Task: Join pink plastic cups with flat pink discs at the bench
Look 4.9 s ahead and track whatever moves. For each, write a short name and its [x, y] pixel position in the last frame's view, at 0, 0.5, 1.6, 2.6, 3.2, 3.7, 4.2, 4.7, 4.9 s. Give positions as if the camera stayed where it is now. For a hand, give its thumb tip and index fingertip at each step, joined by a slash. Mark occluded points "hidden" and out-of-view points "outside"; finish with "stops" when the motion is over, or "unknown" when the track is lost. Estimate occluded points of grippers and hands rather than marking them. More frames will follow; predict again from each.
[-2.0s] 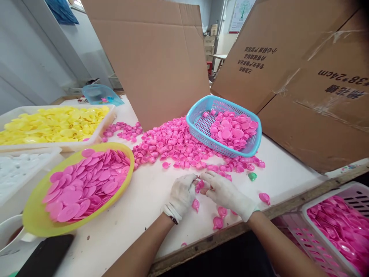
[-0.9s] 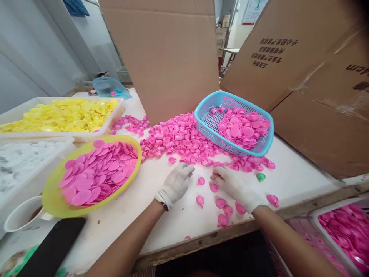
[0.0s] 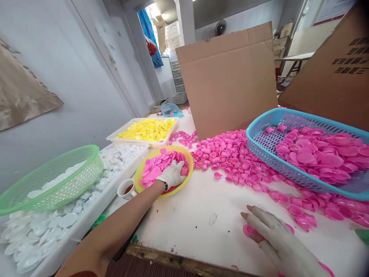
pink plastic cup: [248, 229] [248, 229] [248, 229] [257, 232] [252, 237] [252, 241] [256, 217] hidden hidden
pink plastic cup: [276, 217] [276, 217] [276, 217] hidden hidden hidden hidden [259, 222] [256, 227]
flat pink disc: hidden hidden hidden [247, 229] [250, 237] [250, 240] [252, 214] hidden hidden
flat pink disc: hidden hidden hidden [208, 198] [208, 198] [208, 198] [213, 198] [220, 199] [248, 218]
right hand: [261, 235]/[241, 219] [265, 243]/[251, 226] [291, 236]/[276, 225] [257, 232]/[260, 240] [257, 245]/[250, 237] [253, 241]/[251, 237] [265, 217]/[264, 219] [274, 240]/[258, 231] [265, 231]/[258, 229]

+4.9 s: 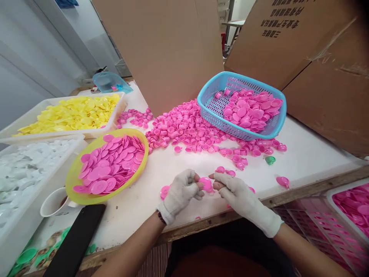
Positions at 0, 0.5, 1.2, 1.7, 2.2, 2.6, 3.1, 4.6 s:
pink plastic cup: [210, 188] [210, 190] [213, 188] [236, 120] hidden hidden hidden hidden
pink plastic cup: hidden hidden hidden [229, 184] [210, 187] [213, 190] [211, 189] hidden
flat pink disc: [204, 183] [209, 184] [211, 185] [236, 118] hidden hidden hidden hidden
flat pink disc: [174, 188] [174, 188] [174, 188] [175, 186] [193, 181] [209, 186] [209, 188] hidden
left hand: [204, 183]/[199, 182] [215, 186]/[208, 186] [211, 193]/[208, 186] [176, 185]/[177, 184] [189, 181]/[191, 181] [206, 187]/[206, 184] [210, 191]/[208, 187] [165, 193]/[167, 194]
right hand: [217, 186]/[212, 187] [208, 190]/[208, 186] [212, 187]/[209, 188] [236, 152]/[233, 149] [213, 179]/[211, 185] [212, 186]/[214, 186] [208, 188]/[210, 186] [229, 181]/[217, 175]

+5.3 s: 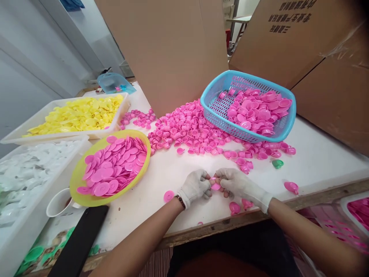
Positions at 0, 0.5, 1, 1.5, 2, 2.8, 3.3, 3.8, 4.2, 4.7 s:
pink plastic cup: hidden hidden hidden hidden [261, 199] [227, 197] [216, 183] [216, 184] [211, 181] hidden
flat pink disc: [169, 197] [169, 197] [168, 197] [168, 197] [168, 197] [216, 180] [214, 178] [215, 182] [211, 180] hidden
left hand: [214, 180]/[211, 180] [215, 182]/[212, 181] [217, 187]/[212, 181] [216, 188]/[213, 181] [168, 198]/[168, 193] [215, 196]/[224, 201] [218, 177]/[214, 179] [216, 186]/[213, 177] [216, 185]/[213, 174] [137, 166]/[128, 155]
right hand: [215, 181]/[217, 182] [214, 181]/[217, 180] [214, 180]/[213, 181] [212, 180]/[214, 182] [258, 156]/[250, 149] [223, 187]/[224, 196] [213, 177]/[217, 181] [210, 178]/[216, 179] [209, 174]/[212, 176] [231, 167]/[229, 164]

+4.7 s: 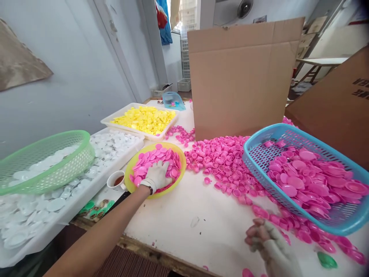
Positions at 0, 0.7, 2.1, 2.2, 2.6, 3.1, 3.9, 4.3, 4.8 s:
pink plastic cup: hidden hidden [249, 238] [249, 238] [249, 238] [232, 249] [230, 238] [231, 235] [232, 241]
flat pink disc: hidden hidden hidden [223, 220] [230, 230] [227, 228] [222, 219] [221, 225] [231, 233]
left hand: [171, 176]/[168, 163] [177, 170]/[179, 163] unknown
right hand: [261, 228]/[257, 222] [230, 237]/[223, 235] [264, 246]/[263, 242] [272, 249]/[266, 242] [267, 251]/[258, 248] [235, 250]/[235, 247] [232, 245]/[227, 241] [241, 236]/[235, 235] [231, 236]/[232, 237]

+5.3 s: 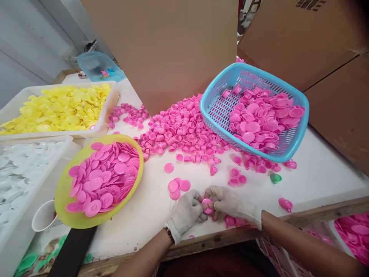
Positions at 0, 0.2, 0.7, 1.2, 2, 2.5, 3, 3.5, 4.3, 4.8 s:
pink plastic cup: hidden hidden hidden [233, 179] [217, 205] [209, 213] [210, 213] [209, 204] hidden hidden
flat pink disc: [185, 185] [185, 185] [185, 185] [188, 183] [212, 200] [206, 206] [207, 208] [206, 199] hidden hidden
pink plastic cup: hidden hidden hidden hidden hidden hidden hidden hidden [206, 192] [212, 200]
flat pink disc: [169, 168] [169, 168] [169, 168] [169, 168] [169, 168] [169, 168] [169, 168] [169, 168] [184, 190] [208, 192]
left hand: [207, 204]/[203, 203] [206, 204]/[203, 203] [202, 206]/[201, 201] [187, 189]/[191, 191] [203, 208]/[214, 209] [212, 207]/[206, 209] [208, 211]/[205, 205] [196, 199]/[195, 194] [185, 190]/[181, 187] [212, 195]/[208, 197]
right hand: [209, 208]/[205, 201] [206, 206]/[205, 201] [208, 201]/[207, 201] [244, 187]/[234, 184] [215, 196]/[214, 198] [210, 208]/[209, 208] [209, 207]/[207, 204] [213, 193]/[212, 194] [214, 191]/[210, 193] [210, 196]/[211, 197]

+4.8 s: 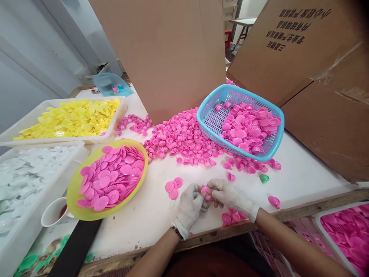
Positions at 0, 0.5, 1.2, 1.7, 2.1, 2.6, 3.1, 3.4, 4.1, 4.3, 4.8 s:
pink plastic cup: hidden hidden hidden [216, 167] [209, 175] [204, 197] [204, 197] [204, 197] hidden hidden hidden
flat pink disc: [170, 186] [170, 186] [170, 186] [179, 179] [180, 186] [202, 191] [201, 191] [201, 194] hidden hidden hidden
pink plastic cup: hidden hidden hidden hidden hidden [207, 167] [207, 167] [207, 167] [207, 167] [207, 166] [203, 191]
flat pink disc: hidden hidden hidden hidden hidden [164, 190] [164, 190] [164, 190] [164, 188] [164, 187] [161, 197]
left hand: [208, 191]/[204, 194] [211, 189]/[203, 189] [206, 196]/[204, 191] [179, 182]/[178, 183] [181, 185]/[181, 186] [203, 191]/[201, 194] [206, 189]/[200, 193] [207, 195]/[201, 193] [166, 188]/[168, 185] [164, 191]/[166, 190] [162, 199]/[162, 198]
right hand: [206, 193]/[207, 194] [205, 191]/[205, 188] [204, 191]/[204, 189] [218, 165]/[214, 161] [214, 180]/[211, 179] [205, 190]/[205, 191] [203, 192]/[203, 192] [201, 193]/[203, 192] [223, 166]/[218, 163] [210, 168]/[208, 168] [210, 195]/[204, 189]

